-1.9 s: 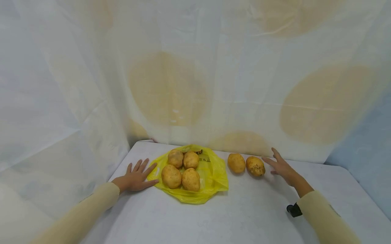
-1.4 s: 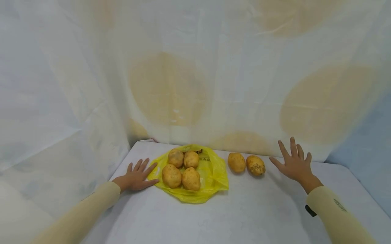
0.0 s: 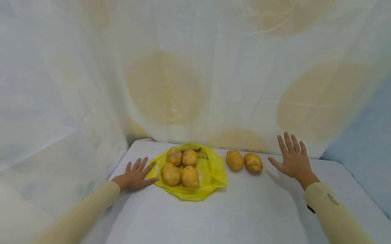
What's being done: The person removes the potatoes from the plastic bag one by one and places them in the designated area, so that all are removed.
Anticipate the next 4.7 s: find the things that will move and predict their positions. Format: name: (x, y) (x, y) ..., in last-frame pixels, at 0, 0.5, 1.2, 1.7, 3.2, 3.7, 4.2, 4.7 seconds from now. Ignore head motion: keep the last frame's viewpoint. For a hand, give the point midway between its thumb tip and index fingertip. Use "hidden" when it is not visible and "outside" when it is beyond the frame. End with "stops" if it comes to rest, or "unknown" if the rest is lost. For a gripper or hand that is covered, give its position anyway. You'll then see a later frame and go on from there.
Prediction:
right hand: (275, 147) (274, 149) (266, 151) (256, 146) unknown

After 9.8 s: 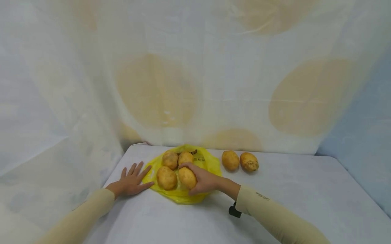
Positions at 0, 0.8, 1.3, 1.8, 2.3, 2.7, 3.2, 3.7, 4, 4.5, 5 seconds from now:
smooth yellow potato: (188, 178) (190, 170) (190, 174) (191, 176) (190, 176) (194, 172) (198, 163) (203, 152) (211, 147) (226, 142) (235, 145)
right hand: (185, 180) (185, 171) (186, 176) (186, 178) (185, 177) (188, 173) (193, 164) (197, 153) (205, 149) (221, 143) (231, 144)

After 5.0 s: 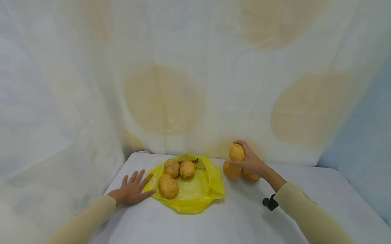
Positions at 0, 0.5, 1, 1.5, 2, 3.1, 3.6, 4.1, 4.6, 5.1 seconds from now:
smooth yellow potato: (237, 153) (245, 154) (253, 155) (265, 158) (270, 163) (271, 171) (270, 172) stops
right hand: (232, 152) (240, 153) (250, 155) (261, 157) (265, 162) (268, 170) (268, 170) (268, 171) (270, 168) (282, 161)

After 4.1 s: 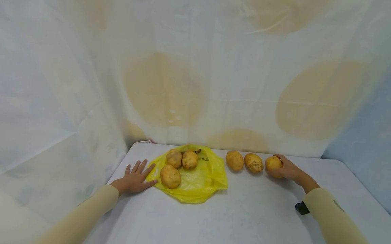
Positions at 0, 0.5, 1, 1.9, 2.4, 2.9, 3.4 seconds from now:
right hand: (271, 163) (274, 160) (286, 154) (289, 149) (275, 143) (260, 137) (242, 134)

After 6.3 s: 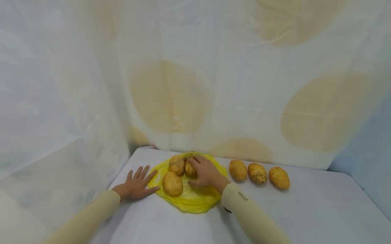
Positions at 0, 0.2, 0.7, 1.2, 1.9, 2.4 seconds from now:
oval yellow-brown potato: (191, 168) (191, 168) (192, 171) (193, 174) (198, 173) (211, 179)
right hand: (189, 171) (189, 172) (189, 173) (190, 174) (192, 172) (208, 177)

